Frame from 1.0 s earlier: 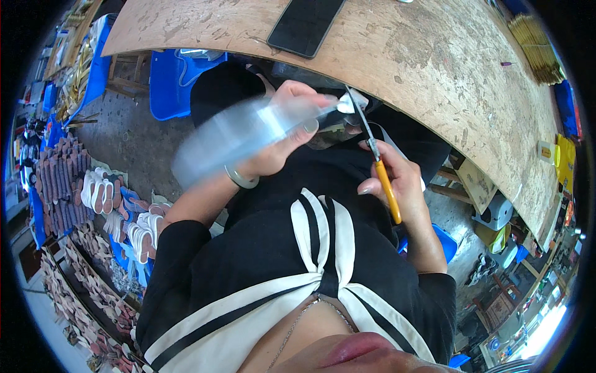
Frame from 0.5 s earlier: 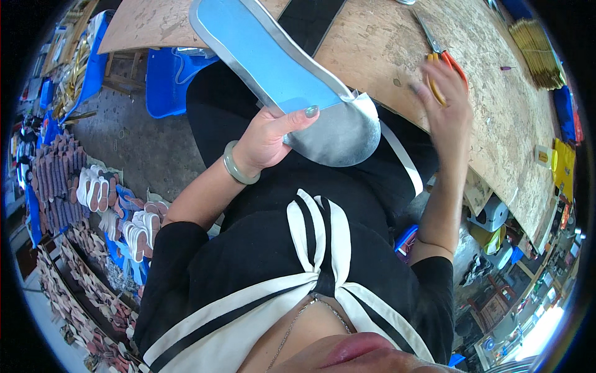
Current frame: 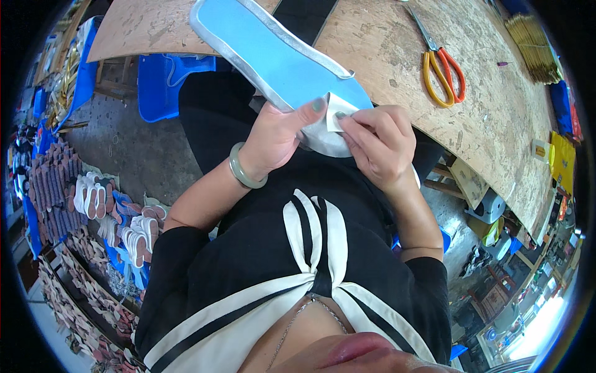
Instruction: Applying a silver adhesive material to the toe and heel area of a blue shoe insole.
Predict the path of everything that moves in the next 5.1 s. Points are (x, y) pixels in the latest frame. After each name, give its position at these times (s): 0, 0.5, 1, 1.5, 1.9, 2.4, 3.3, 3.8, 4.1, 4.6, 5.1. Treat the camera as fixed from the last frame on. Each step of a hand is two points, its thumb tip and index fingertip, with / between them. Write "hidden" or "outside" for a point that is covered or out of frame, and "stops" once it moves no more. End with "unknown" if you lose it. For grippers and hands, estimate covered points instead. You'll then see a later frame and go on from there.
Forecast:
blue insole with silver edging and silver toe cover: (284, 73) (292, 75) (302, 78) (311, 74) (308, 79) (318, 98) (300, 19) (306, 18) outside hidden hidden
left hand: (319, 106)/(325, 85) (330, 126)/(338, 109) (334, 122)/(341, 106) (330, 108)/(343, 100) outside/(345, 24) outside/(363, 46) (269, 2)/outside outside (307, 17)/(355, 23) outside outside
right hand: (348, 133)/(348, 122) (368, 101)/(361, 95) (355, 100)/(360, 107) (359, 112)/(356, 113) (361, 96)/(343, 89) (340, 44)/outside (375, 23)/(357, 25) (323, 72)/(309, 96) (366, 59)/(333, 60) outside unknown

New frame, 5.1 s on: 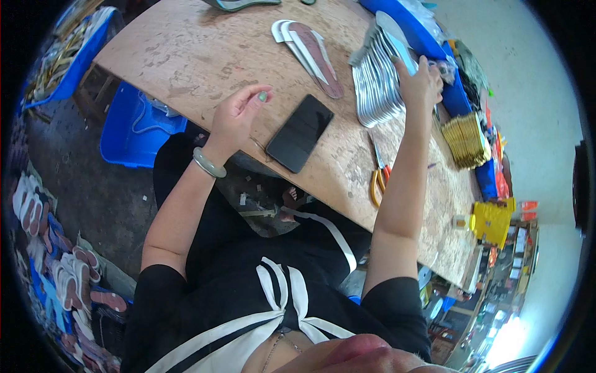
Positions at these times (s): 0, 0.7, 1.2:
blue insole with silver toe cover and no edging: (315, 57) (337, 46) (314, 63)
left hand: (262, 96)/(268, 89) (260, 96)/(267, 90) (331, 301)/(377, 251)
right hand: (395, 59)/(419, 56) (348, 62)/(340, 55) (340, 92)/(331, 83)

